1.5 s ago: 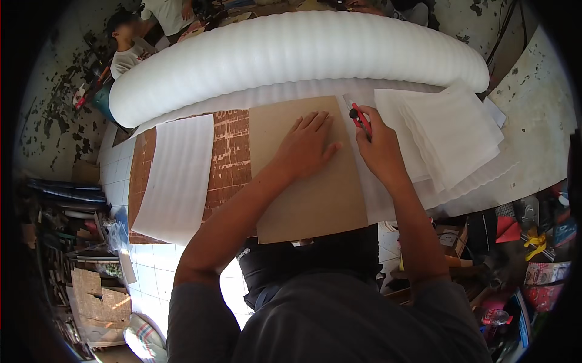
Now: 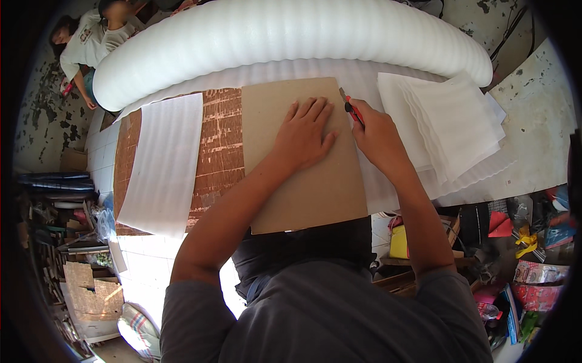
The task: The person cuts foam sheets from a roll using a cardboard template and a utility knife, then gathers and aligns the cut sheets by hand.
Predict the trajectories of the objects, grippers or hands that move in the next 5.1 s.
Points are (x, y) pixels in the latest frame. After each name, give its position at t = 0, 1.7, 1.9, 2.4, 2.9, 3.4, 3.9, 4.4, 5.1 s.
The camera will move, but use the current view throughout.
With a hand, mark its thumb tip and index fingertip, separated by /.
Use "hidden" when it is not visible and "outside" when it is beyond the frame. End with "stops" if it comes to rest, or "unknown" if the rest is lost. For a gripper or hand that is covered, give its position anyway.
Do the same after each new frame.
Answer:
red utility knife: (352, 110) (373, 200) (374, 207) (377, 223) (369, 245) (428, 244) (404, 207) (436, 200) (383, 207)
right hand: (358, 121)/(353, 98) (381, 223)/(381, 191) (381, 232)/(382, 200) (383, 250)/(385, 218) (379, 269)/(380, 239) (424, 271)/(425, 248) (375, 205)/(378, 219) (406, 195)/(409, 215) (360, 210)/(368, 213)

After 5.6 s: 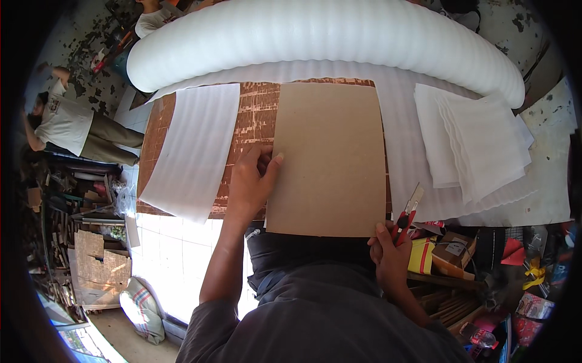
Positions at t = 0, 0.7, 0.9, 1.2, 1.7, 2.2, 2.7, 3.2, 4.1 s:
red utility knife: (406, 219) (397, 231) (402, 228) (397, 229) (420, 229) (421, 208) (399, 205) (391, 211) (352, 146)
brown cardboard template: (328, 156) (328, 170) (329, 170) (323, 174) (334, 178) (339, 155) (326, 158) stops
white foam sheet: hidden (265, 229) (267, 228) (255, 214) (265, 192) (193, 145) (196, 150) (198, 151) (202, 146)
left hand: (279, 158)/(273, 150) (274, 157)/(268, 160) (264, 186)/(258, 198) (252, 221)/(262, 229) (245, 217)/(248, 199) (143, 199)/(148, 190) (145, 185)/(145, 179) (147, 186)/(143, 180) (179, 147)/(160, 114)
right hand: (380, 225)/(378, 227) (377, 242)/(380, 242) (381, 240)/(381, 244) (378, 246)/(374, 247) (396, 247)/(391, 241) (404, 222)/(399, 220) (383, 221)/(379, 221) (376, 224)/(384, 202) (355, 165)/(367, 148)

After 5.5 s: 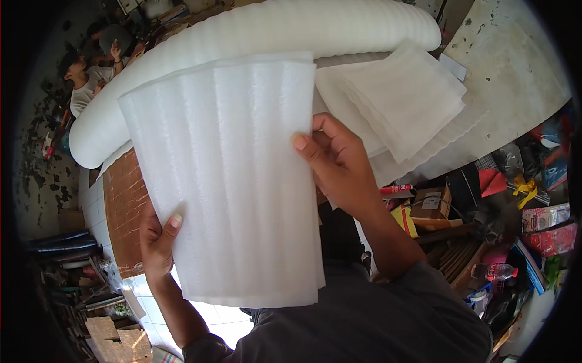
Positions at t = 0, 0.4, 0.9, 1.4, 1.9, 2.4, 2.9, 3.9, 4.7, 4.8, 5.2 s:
white foam sheet: (227, 181) (410, 85) hidden hidden hidden hidden hidden hidden hidden hidden hidden
white foam sheet: (232, 180) (411, 85) (408, 100) hidden hidden hidden hidden hidden hidden hidden hidden
stack of white foam sheets: (400, 100) (400, 100) (400, 100) (387, 98) (381, 99) (383, 95) (384, 88) (229, 150) (184, 221) (182, 219) (155, 183)
left hand: (178, 214)/(167, 187) (187, 207)/(184, 189) (191, 204)/(190, 191) (190, 203)/(190, 192) (190, 204)/(189, 193) (192, 204)/(190, 192) (196, 203)/(195, 193) (169, 236)/(169, 213) (138, 252)/(130, 239) (142, 249)/(130, 234) (136, 256)/(117, 243)
right hand: (299, 136)/(301, 139) (462, 100)/(460, 106) (442, 118)/(454, 125) (421, 112)/(438, 115) (424, 121)/(444, 127) (426, 112)/(427, 123) (412, 107)/(411, 106) (263, 190)/(274, 158) (221, 225)/(233, 178) (217, 224)/(228, 179) (233, 200)/(236, 133)

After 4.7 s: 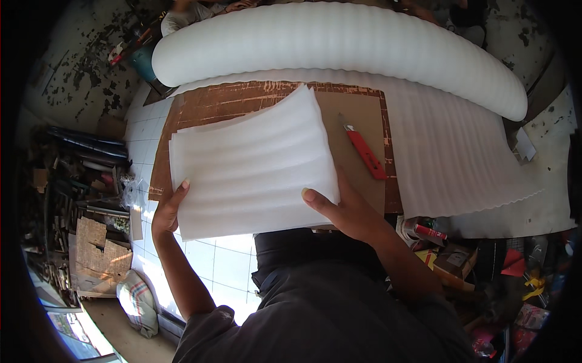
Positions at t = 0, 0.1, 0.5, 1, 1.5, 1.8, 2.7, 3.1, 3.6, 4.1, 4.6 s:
red utility knife: (363, 149) (363, 149) (363, 149) (363, 149) (363, 149) (363, 149) (363, 149) (363, 149) (363, 149) (363, 149) (351, 153)
stack of white foam sheets: (253, 172) (252, 170) (245, 125) (253, 134) (263, 139) (256, 139) (189, 143) (194, 133) stops
left hand: (187, 182)/(180, 166) (194, 180)/(182, 161) (182, 184)/(165, 163) (204, 178)/(187, 157) (202, 188)/(192, 167) (197, 169)/(185, 156) (155, 149)/(154, 151) (159, 129)/(155, 126) (217, 113)/(205, 90) unknown
right hand: (305, 192)/(323, 156) (300, 190)/(318, 154) (326, 174)/(350, 117) (311, 184)/(328, 132) (321, 172)/(333, 141) (324, 167)/(339, 131) (346, 191)/(352, 161) (345, 193)/(352, 163) (340, 195)/(345, 164) (365, 164)/(381, 141) (356, 178)/(368, 163)

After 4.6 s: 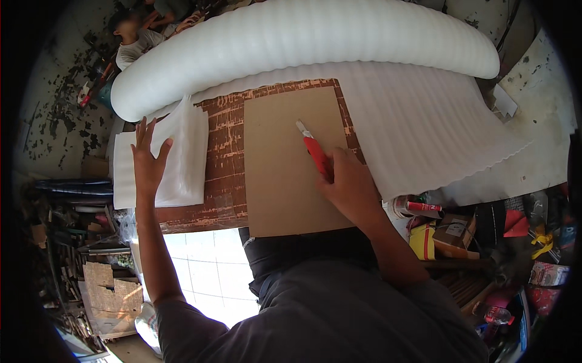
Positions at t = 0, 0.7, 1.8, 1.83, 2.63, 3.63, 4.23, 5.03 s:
red utility knife: (315, 150) (432, 153) (471, 139) (471, 139) (455, 142) (452, 145) (451, 144) (456, 147)
brown cardboard template: (298, 160) (295, 160) (410, 133) (409, 133) (399, 143) (397, 144) (393, 147) (391, 148)
left hand: (172, 140)/(157, 120) (263, 230)/(277, 212) (361, 185)/(351, 146) (363, 183)/(353, 143) unknown
right hand: (325, 175)/(335, 157) (421, 167)/(410, 158) (458, 146)/(453, 138) (457, 146)/(452, 138) (442, 152)/(445, 136) (440, 155)/(446, 143) (438, 155)/(443, 141) (436, 160)/(441, 145)

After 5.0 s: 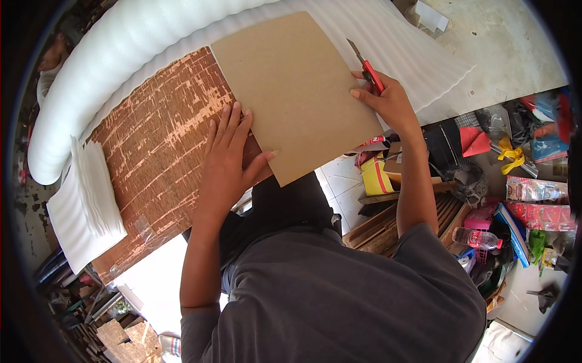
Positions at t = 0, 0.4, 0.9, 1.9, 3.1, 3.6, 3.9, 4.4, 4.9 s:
red utility knife: (370, 73) (372, 71) (374, 71) (373, 71) (366, 73) (368, 74) (366, 76) (371, 72) (284, 1)
right hand: (353, 93)/(356, 75) (355, 90)/(358, 72) (357, 89)/(359, 71) (357, 88)/(360, 71) (353, 90)/(356, 74) (354, 89)/(359, 73) (354, 90)/(358, 74) (359, 85)/(362, 75) (300, 4)/outside

